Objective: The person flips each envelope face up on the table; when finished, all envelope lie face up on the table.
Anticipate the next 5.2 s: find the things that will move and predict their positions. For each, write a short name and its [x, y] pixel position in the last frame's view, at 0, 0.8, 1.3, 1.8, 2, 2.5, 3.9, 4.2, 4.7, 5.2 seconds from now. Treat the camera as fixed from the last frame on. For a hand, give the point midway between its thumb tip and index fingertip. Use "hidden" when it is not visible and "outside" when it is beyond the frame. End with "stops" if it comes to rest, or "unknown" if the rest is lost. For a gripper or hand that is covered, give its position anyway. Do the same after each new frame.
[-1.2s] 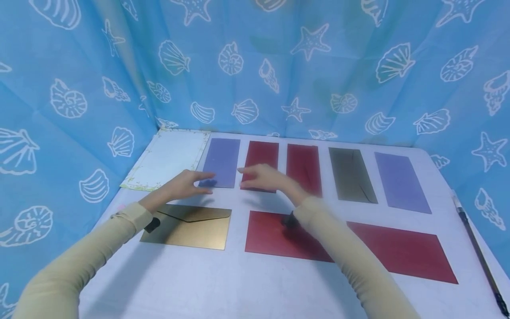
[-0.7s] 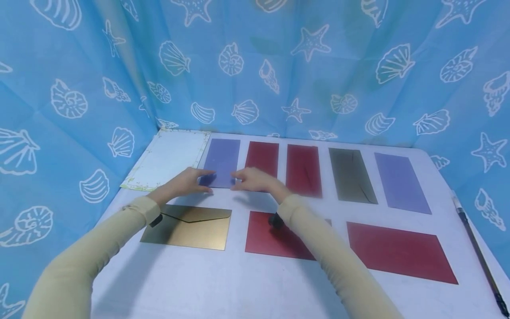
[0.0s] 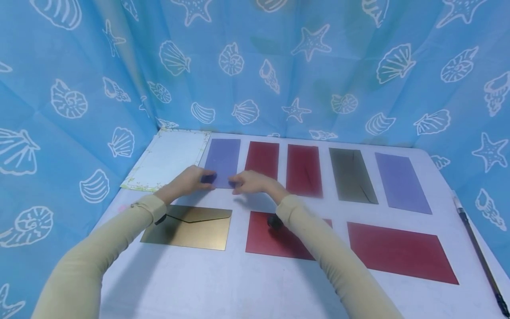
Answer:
purple envelope: [222, 162] [221, 154] [223, 149] [222, 149] [219, 148] [215, 157] [221, 170] stops
left hand: [221, 180] [222, 173] [223, 169] [222, 166] [221, 165] [217, 173] [221, 194] [222, 182] [217, 190] [217, 189]
right hand: [235, 184] [244, 171] [234, 165] [226, 162] [225, 162] [223, 169] [232, 178] [232, 176] [231, 194] [232, 192]

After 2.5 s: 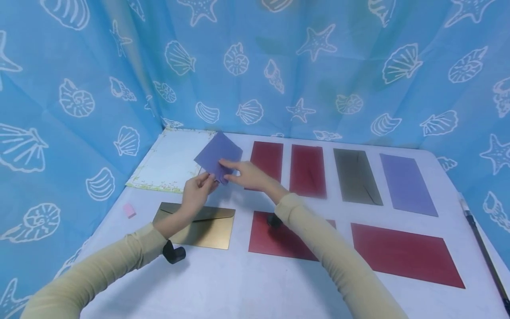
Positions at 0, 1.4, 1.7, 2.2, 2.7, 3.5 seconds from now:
purple envelope: [219, 157] [225, 170] [225, 169] [225, 169] [225, 167] [225, 163]
left hand: [221, 173] [225, 194] [226, 182] [220, 190] [221, 188] [222, 184]
right hand: [227, 168] [236, 178] [236, 176] [235, 193] [236, 192] [235, 187]

